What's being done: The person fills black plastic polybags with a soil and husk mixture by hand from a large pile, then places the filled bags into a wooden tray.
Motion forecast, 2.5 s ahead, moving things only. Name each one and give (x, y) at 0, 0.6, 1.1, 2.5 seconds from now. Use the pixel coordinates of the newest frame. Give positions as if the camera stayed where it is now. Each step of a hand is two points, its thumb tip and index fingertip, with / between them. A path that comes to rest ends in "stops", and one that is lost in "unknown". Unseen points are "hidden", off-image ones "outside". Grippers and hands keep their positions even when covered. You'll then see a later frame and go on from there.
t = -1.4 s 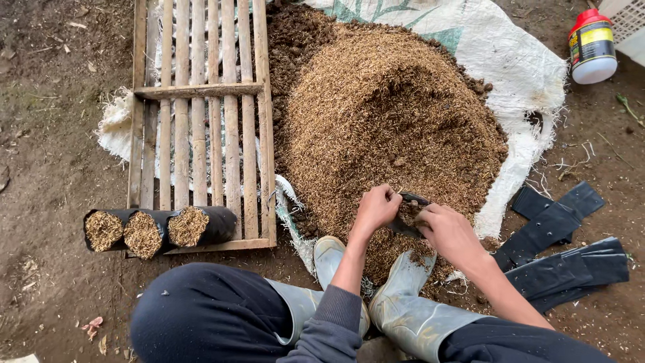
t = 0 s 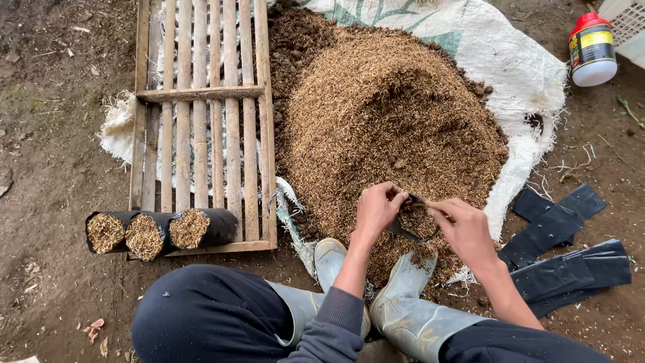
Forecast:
left hand: (405, 200)/(401, 201) (406, 199)/(403, 200) (404, 203)/(402, 200) (400, 209)/(389, 211)
right hand: (432, 211)/(427, 205) (417, 208)/(419, 197) (417, 214)/(415, 214) (428, 207)/(437, 199)

